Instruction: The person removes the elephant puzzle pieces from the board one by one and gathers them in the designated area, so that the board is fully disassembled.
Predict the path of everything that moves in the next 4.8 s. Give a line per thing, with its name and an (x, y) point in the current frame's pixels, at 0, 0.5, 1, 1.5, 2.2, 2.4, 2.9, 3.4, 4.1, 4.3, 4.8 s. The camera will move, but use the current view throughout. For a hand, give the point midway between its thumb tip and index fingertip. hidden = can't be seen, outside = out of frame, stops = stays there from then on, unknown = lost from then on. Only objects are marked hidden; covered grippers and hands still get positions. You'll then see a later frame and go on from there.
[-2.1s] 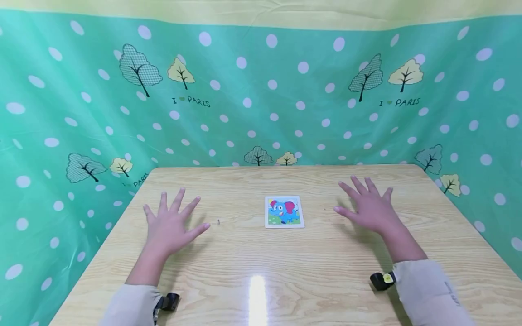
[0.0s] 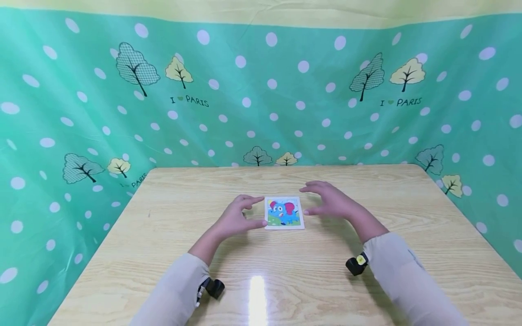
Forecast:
white and pink corner puzzle piece: (292, 205) (292, 205) (292, 205) (292, 205) (292, 205) (292, 205) (292, 203) (292, 202) (297, 198) (300, 197) (308, 193)
left hand: (262, 211) (272, 212) (283, 215) stops
right hand: (300, 203) (293, 206) (294, 206) (293, 206) (294, 206) (294, 206) (294, 205) (294, 201) (298, 196) (301, 195) (309, 191)

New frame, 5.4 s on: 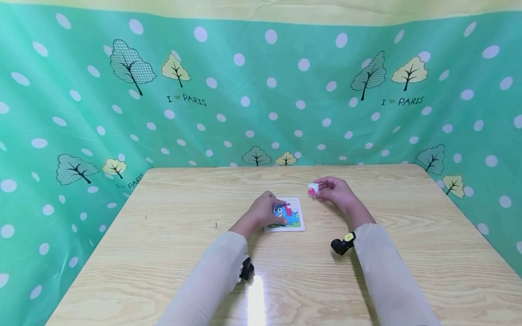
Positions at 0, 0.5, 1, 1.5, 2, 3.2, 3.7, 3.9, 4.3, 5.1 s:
right hand: (315, 190) (313, 188) (314, 188) (314, 188) (313, 188) (304, 198) (297, 207) (295, 211) stops

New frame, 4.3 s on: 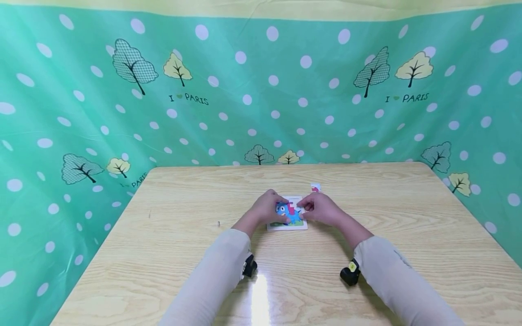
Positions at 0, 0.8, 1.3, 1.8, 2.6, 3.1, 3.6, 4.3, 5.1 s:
pink, white and blue edge puzzle piece: (296, 212) (296, 211) (297, 211) (297, 210) (297, 209) (303, 209) (312, 208) (329, 198) (336, 188)
right hand: (297, 213) (297, 213) (297, 213) (297, 213) (299, 212) (305, 212) (313, 211) (333, 201) (339, 191)

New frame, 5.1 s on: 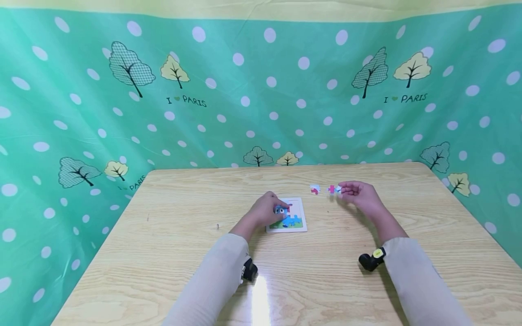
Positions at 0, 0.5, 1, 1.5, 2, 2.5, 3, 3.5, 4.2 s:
right hand: (339, 192) (338, 188) (336, 188) (336, 189) (334, 189) (330, 192) (325, 199) (313, 208) (299, 221)

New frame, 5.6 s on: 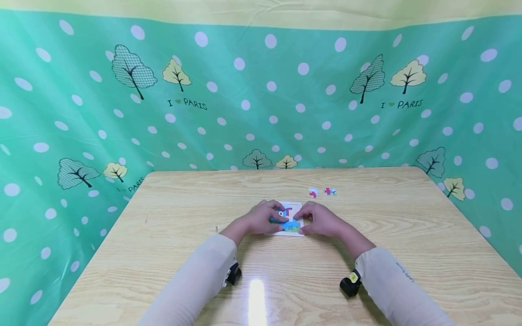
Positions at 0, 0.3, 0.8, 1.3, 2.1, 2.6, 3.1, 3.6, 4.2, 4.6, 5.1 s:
blue and green corner puzzle piece: (294, 227) (295, 227) (296, 225) (309, 217) (323, 209) (333, 201) (341, 196) (347, 192) stops
right hand: (293, 227) (294, 227) (297, 222) (309, 215) (324, 207) (334, 199) (342, 194) (350, 190) stops

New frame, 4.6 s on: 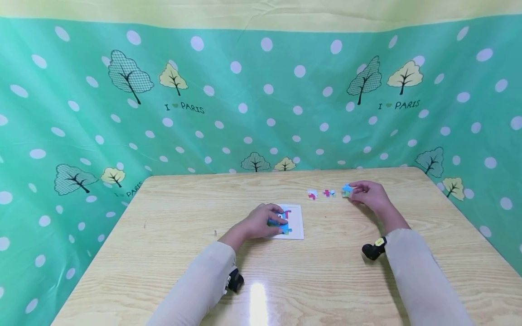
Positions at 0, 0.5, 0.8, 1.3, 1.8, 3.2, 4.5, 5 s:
right hand: (349, 192) (349, 193) (349, 192) (349, 190) (344, 188) (320, 194) (288, 212) (284, 213)

